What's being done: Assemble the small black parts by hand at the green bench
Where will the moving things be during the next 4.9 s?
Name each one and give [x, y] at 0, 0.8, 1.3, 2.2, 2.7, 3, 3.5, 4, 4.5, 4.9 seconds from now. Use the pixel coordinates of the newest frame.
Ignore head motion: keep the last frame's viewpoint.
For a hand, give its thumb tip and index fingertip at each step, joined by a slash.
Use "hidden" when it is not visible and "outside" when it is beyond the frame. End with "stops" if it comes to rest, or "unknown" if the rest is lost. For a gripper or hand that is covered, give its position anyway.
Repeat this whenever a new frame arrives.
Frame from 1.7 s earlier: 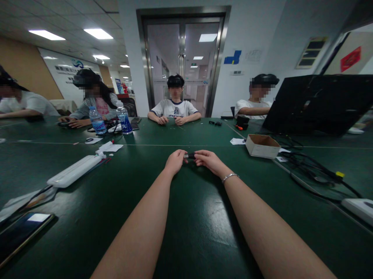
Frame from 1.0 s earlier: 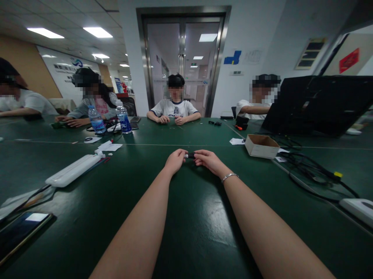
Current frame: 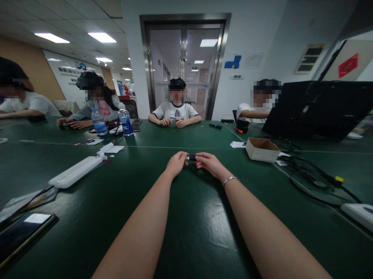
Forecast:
left hand: [186, 154]/[188, 155] [188, 157]/[189, 154] [190, 159]/[189, 153] [194, 160]/[191, 157] [194, 160]/[191, 156] [194, 160]/[190, 156] [194, 160]/[192, 156] [193, 159]/[190, 156] stops
right hand: [196, 159]/[195, 156] [194, 158]/[195, 156] [195, 157]/[196, 156] [196, 152]/[198, 160] [196, 150]/[200, 160] [194, 157]/[195, 155] [196, 150]/[200, 161] [194, 155]/[198, 159] [196, 156]/[196, 154] [195, 158]/[195, 153]

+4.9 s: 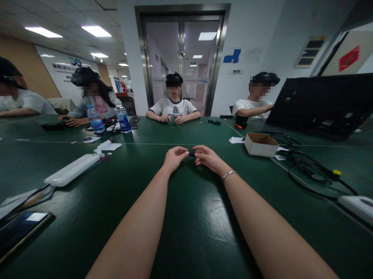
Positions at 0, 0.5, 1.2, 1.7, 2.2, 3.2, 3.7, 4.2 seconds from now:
left hand: [190, 154]/[188, 152] [190, 154]/[187, 151] [189, 152]/[186, 151] [189, 148]/[185, 152] stops

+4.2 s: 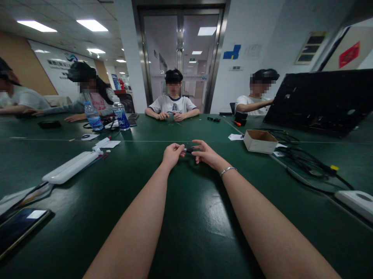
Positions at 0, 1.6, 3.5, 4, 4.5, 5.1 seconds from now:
right hand: [191, 152]/[192, 143] [190, 160]/[190, 152] unknown

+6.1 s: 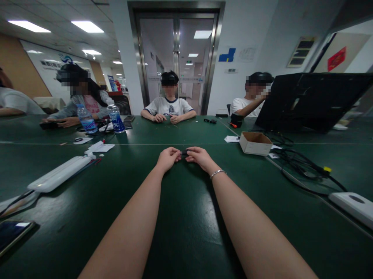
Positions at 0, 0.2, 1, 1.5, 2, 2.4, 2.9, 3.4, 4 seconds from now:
left hand: [180, 153]/[180, 153] [180, 152]/[180, 152] [178, 147]/[178, 154] [178, 146]/[178, 155] [176, 145]/[176, 157] [177, 146]/[175, 158] [179, 147]/[177, 157] [183, 153]/[179, 150] [183, 151]/[180, 154]

